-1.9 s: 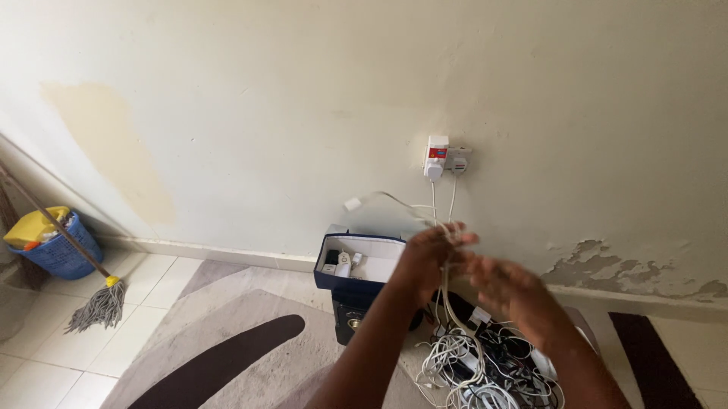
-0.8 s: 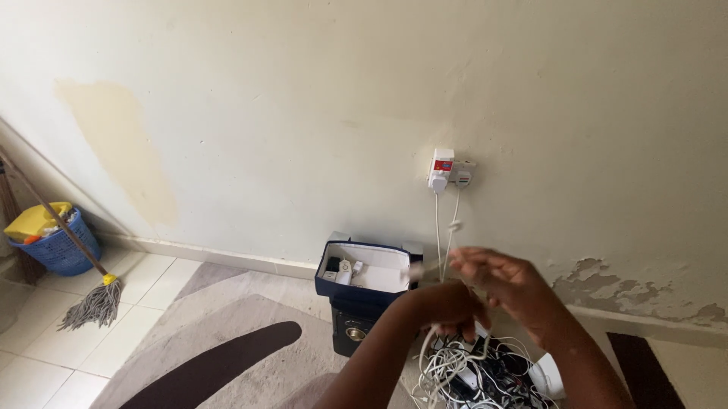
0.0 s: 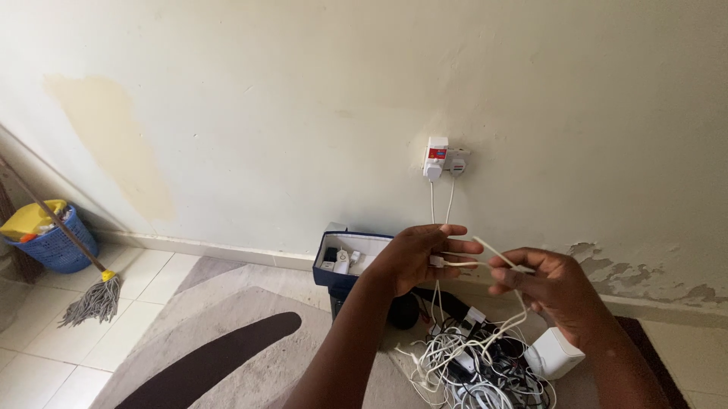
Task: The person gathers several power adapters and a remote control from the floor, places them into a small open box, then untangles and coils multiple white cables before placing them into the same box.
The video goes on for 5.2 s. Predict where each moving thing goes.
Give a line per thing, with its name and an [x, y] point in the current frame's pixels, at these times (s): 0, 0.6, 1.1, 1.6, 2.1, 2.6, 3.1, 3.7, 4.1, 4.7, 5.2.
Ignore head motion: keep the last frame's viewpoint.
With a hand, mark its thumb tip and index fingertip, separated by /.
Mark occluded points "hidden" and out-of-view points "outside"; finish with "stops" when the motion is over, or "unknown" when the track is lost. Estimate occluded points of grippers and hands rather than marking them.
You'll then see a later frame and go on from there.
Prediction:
off-white USB cable: [500, 273] [516, 263] [505, 240] [478, 273] [442, 238] [487, 253] [448, 247] [443, 239] [468, 247] [473, 286] [471, 280]
left hand: [444, 222]/[461, 231] [494, 248]/[482, 275] [452, 210]/[466, 209] [463, 257]/[472, 269] [415, 203]/[431, 193] [478, 230]/[503, 262] [448, 213]/[457, 218] [427, 205]/[457, 215] [489, 251]/[473, 258] [451, 231]/[474, 274] [436, 228]/[458, 271]
right hand: [504, 272]/[495, 266] [518, 268]/[516, 264] [529, 260]/[516, 271] [495, 263]/[497, 270] [483, 286]/[473, 308] [507, 239]/[512, 251] [450, 304]/[449, 318] [461, 291]/[459, 305] [470, 284]/[473, 293] [497, 273]/[492, 274] [521, 229]/[516, 227]

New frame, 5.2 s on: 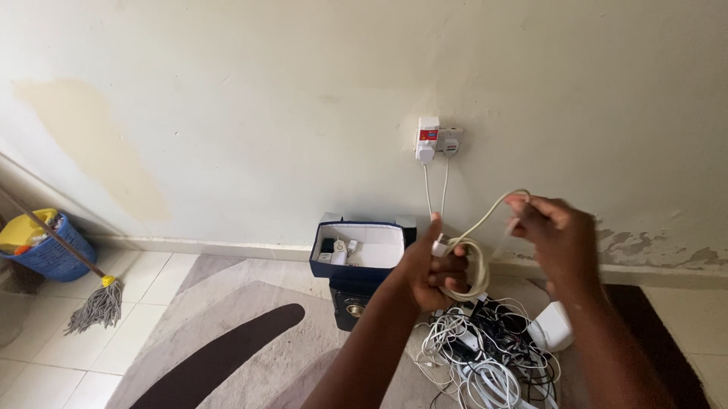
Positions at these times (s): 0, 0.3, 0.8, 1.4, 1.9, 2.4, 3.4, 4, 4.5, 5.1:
off-white USB cable: [469, 264] [468, 261] [460, 274] [444, 262] [407, 258] [445, 248] [439, 247] [409, 240] [420, 231] [468, 235]
left hand: [431, 213]/[455, 256] [440, 209]/[455, 255] [452, 222]/[456, 259] [430, 222]/[441, 254] [383, 224]/[397, 246] [418, 205]/[427, 239] [411, 214]/[433, 242] [371, 220]/[392, 230] [375, 222]/[402, 227] [450, 235]/[461, 249]
right hand: [517, 210]/[513, 207] [487, 228]/[477, 231] [471, 247]/[464, 265] [448, 271]/[445, 262] [487, 256]/[475, 256] [467, 244]/[463, 244] [440, 255]/[433, 265] [440, 286]/[447, 296] [445, 248]/[450, 270] [483, 237]/[483, 243]

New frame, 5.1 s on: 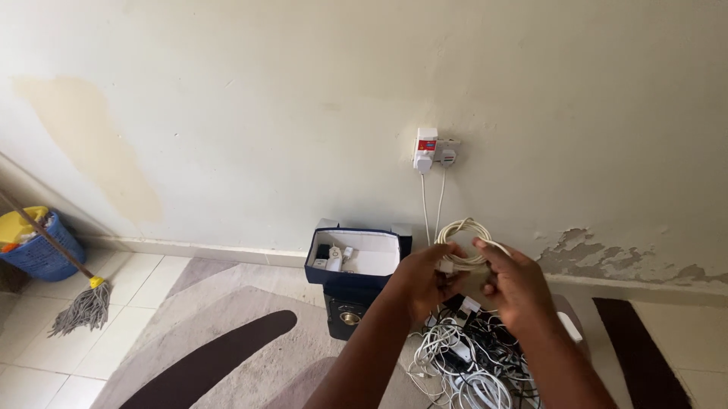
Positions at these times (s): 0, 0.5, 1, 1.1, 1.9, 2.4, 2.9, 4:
off-white USB cable: [464, 242] [453, 235] [469, 238] [474, 242] [476, 247] [472, 239] [458, 266] [418, 249]
left hand: [446, 242]/[457, 256] [445, 233]/[454, 242] [463, 238]/[470, 245] [471, 243]/[477, 254] [474, 254]/[463, 258] [471, 248]/[463, 253] [460, 239]/[464, 259] [424, 229]/[422, 239]
right hand: [479, 244]/[478, 250] [492, 255]/[488, 271] [478, 265]/[476, 271] [488, 264]/[480, 261] [501, 258]/[488, 257] [499, 236]/[479, 241] [481, 251]/[463, 268] [431, 260]/[438, 260]

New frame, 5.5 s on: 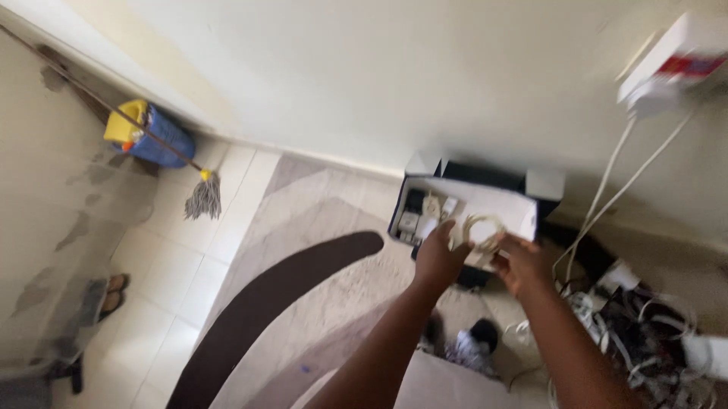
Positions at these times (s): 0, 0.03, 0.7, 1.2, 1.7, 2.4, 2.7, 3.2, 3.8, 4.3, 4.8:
off-white USB cable: [481, 233] [481, 232] [470, 215] stops
long white cable: hidden hidden hidden hidden [556, 322] [556, 322] [553, 315] [539, 339] [523, 373] [508, 360] [507, 364]
left hand: [472, 244]/[452, 223] [468, 241]/[450, 222] [456, 225]/[452, 224] [476, 222]/[474, 226] [600, 271]/[596, 273] [628, 353]/[627, 347] [588, 356]/[592, 346] [566, 366]/[568, 362] [552, 330]/[566, 335] [543, 335]/[556, 338] [540, 331]/[549, 336]
right hand: [501, 237]/[501, 235] [500, 237]/[500, 235] [493, 232]/[505, 230] [503, 249]/[501, 248] [679, 321]/[659, 318] [660, 369]/[646, 370] [563, 322]/[567, 318] [558, 333]/[559, 340] [592, 408]/outside [523, 355]/[523, 350] [529, 339]/[541, 341]

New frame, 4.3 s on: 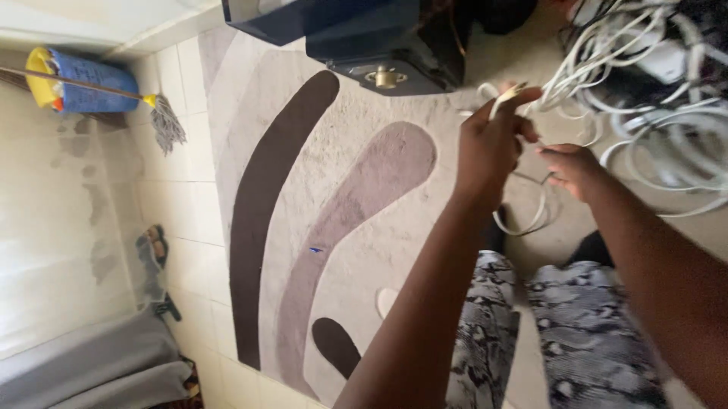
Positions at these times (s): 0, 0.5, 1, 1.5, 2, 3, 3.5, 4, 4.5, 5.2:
long white cable: [523, 170] [526, 176] [546, 146] [548, 141] outside hidden hidden hidden hidden hidden
left hand: [511, 98]/[539, 94] [500, 92]/[528, 97] [507, 90]/[534, 100] [518, 102]/[533, 123] unknown
right hand: [540, 155]/[542, 149] [552, 133]/[574, 130] [565, 136]/[596, 130] [660, 101]/[662, 68] unknown

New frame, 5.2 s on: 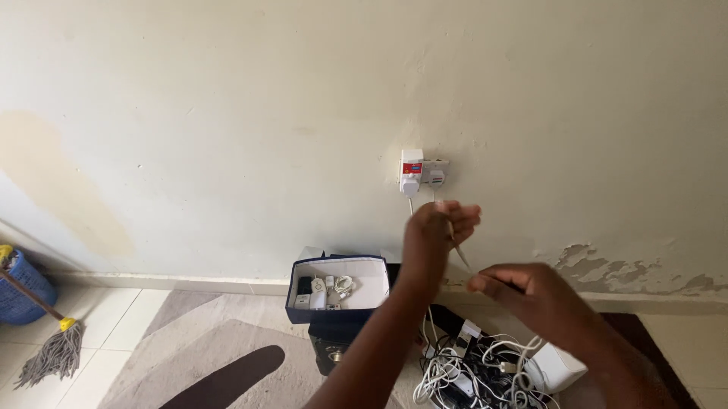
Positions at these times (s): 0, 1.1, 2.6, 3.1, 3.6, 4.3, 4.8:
long white cable: [464, 259] [474, 267] [490, 283] [479, 283] [461, 262] [497, 305] [464, 283]
left hand: [442, 209]/[460, 207] [472, 244]/[480, 252] [503, 259]/[484, 272] [465, 243]/[482, 269] [432, 230]/[451, 247] [494, 260]/[494, 301] [439, 237]/[457, 274]
right hand: [477, 283]/[473, 288] [486, 256]/[488, 268] [475, 288]/[474, 300] [468, 285]/[484, 304] [494, 282]/[484, 289] [484, 287]/[486, 295] [522, 275]/[519, 284]

